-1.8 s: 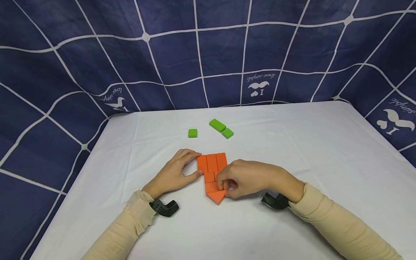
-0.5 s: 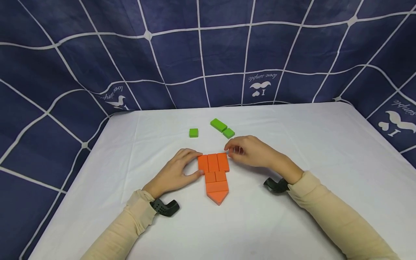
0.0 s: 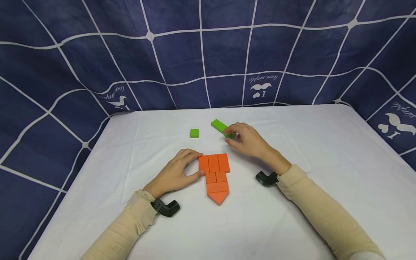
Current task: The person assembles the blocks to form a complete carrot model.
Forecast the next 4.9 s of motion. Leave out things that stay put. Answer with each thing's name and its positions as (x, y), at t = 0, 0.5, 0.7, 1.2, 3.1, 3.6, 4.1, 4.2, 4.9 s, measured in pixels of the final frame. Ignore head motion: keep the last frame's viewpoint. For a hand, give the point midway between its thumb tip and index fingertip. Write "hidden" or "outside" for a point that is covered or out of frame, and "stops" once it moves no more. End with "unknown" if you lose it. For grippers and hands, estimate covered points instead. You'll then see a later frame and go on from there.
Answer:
long green rectangular block: (219, 126) (219, 126) (219, 126) (221, 128) (212, 150) stops
right hand: (224, 136) (222, 128) (221, 130) (220, 131) (214, 150) (214, 150) (220, 138) (222, 136) (230, 135)

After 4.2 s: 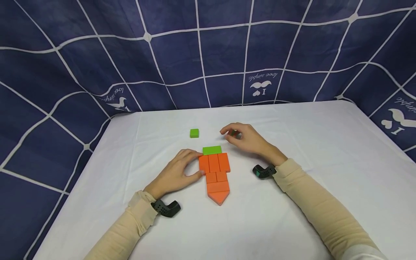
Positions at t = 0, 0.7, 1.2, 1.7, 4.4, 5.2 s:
small green square block: (232, 133) (233, 134) (233, 134) (232, 134) (222, 142) (223, 144)
right hand: (222, 136) (229, 135) (230, 135) (229, 135) (221, 142) (220, 145)

